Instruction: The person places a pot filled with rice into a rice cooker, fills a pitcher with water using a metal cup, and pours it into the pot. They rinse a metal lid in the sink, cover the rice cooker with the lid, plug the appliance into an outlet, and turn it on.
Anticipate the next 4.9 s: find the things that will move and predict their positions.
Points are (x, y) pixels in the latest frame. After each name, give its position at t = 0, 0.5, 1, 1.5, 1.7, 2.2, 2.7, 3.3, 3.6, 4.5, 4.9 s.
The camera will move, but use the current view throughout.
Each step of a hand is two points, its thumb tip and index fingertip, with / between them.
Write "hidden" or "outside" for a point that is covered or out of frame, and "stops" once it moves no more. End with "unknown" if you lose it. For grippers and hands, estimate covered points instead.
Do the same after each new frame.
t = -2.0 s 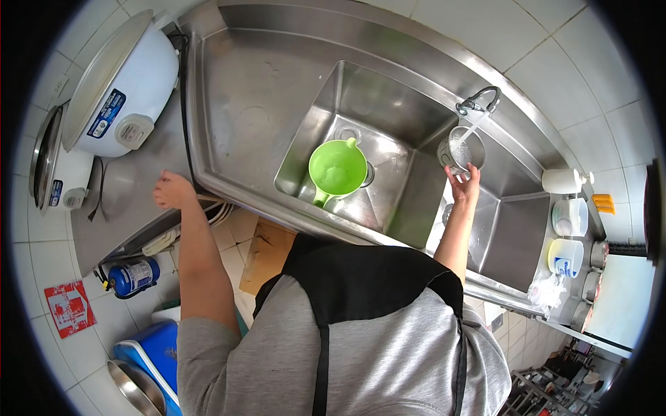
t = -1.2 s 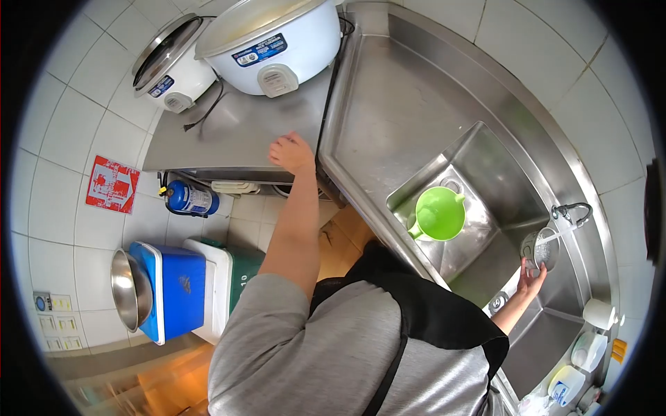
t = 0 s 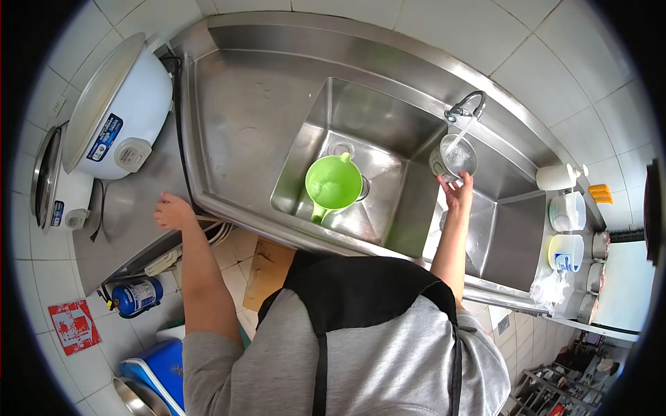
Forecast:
metal cup: (454, 158) (458, 146) (444, 155) (434, 156) (413, 158) (378, 156) (388, 141) (453, 156) stops
right hand: (461, 172)/(464, 169) (465, 161)/(470, 158) (453, 169)/(457, 167) (441, 171)/(450, 166) (422, 173)/(430, 162) (379, 173)/(388, 144) (391, 166)/(401, 138) (459, 169)/(464, 164) (458, 171)/(464, 167) stops

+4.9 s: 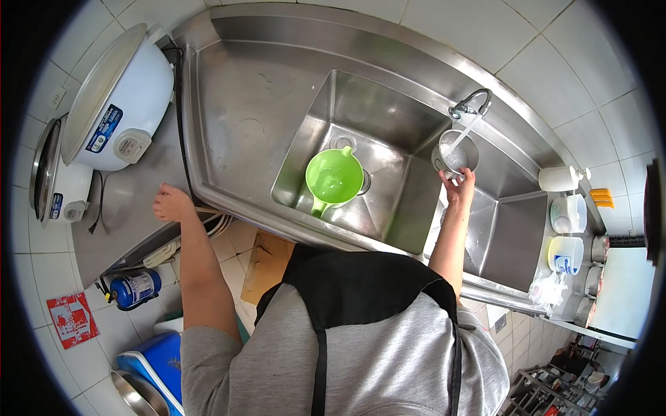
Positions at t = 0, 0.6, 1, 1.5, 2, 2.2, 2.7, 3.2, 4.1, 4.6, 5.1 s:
metal cup: (455, 153) (456, 153) (455, 153) (456, 154) (457, 154) (457, 154) (457, 154) (453, 151) (381, 150) (399, 131) (456, 149)
right hand: (462, 168)/(464, 168) (462, 169)/(465, 167) (463, 168)/(466, 166) (461, 168)/(466, 166) (464, 169)/(464, 169) (464, 169)/(464, 169) (462, 169)/(467, 167) (463, 167)/(462, 165) (381, 167)/(395, 140) (395, 158)/(413, 134) (459, 161)/(463, 160)

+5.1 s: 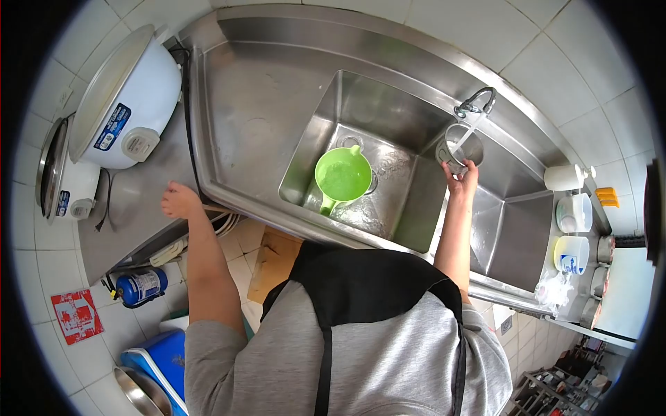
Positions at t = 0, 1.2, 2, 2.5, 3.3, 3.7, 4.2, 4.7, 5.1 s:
metal cup: (461, 148) (458, 150) (458, 151) (459, 150) (457, 148) (458, 147) (458, 147) (451, 149) (407, 156)
right hand: (465, 159)/(468, 158) (465, 162)/(463, 161) (463, 163)/(464, 160) (464, 163)/(464, 162) (465, 162)/(463, 161) (464, 161)/(464, 160) (464, 162)/(465, 160) (457, 164)/(464, 161) (418, 170)/(424, 159)

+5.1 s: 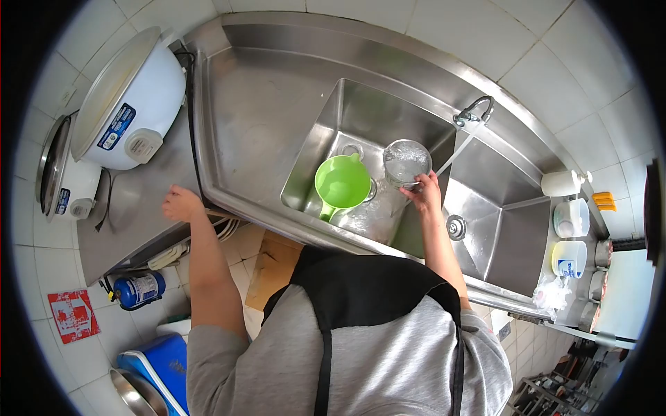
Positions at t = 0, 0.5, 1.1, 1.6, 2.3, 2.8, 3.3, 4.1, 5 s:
metal cup: (407, 163) (383, 158) (385, 142) (461, 153) (460, 158) (460, 159) (460, 158) (462, 155) (460, 151)
right hand: (418, 177)/(424, 166) (385, 170)/(398, 145) (389, 169)/(392, 145) (464, 165)/(470, 162) (465, 171)/(468, 169) (466, 170)/(466, 170) (465, 171)/(468, 170) (468, 170)/(468, 168) (464, 167)/(465, 164)

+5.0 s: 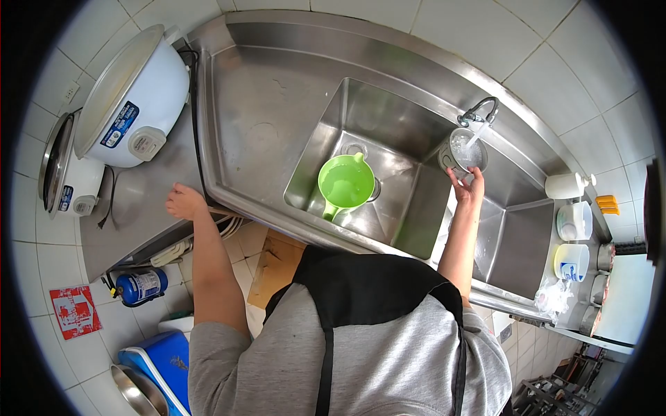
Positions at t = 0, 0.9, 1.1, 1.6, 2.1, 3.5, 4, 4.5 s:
metal cup: (464, 152) (446, 157) (422, 166) (391, 178) (400, 164) hidden hidden hidden
right hand: (468, 168)/(469, 165) (453, 172)/(455, 168) (431, 179)/(433, 178) (402, 191)/(403, 190) (396, 179)/(421, 158) unknown

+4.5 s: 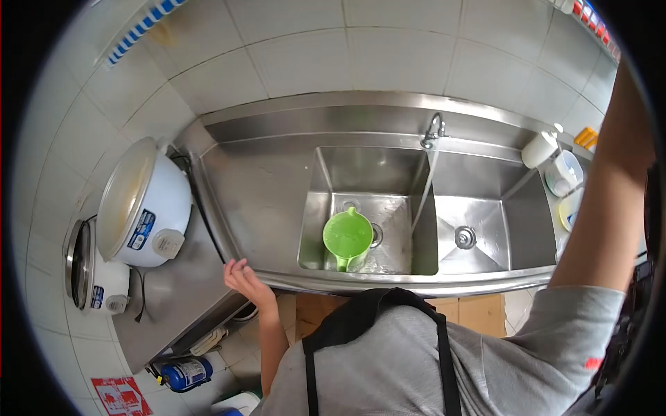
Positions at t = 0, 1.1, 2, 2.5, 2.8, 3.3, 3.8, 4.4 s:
green plastic pitcher: (348, 236) (352, 236) (363, 206) (225, 154) (135, 177) (115, 186) (106, 184) (97, 181)

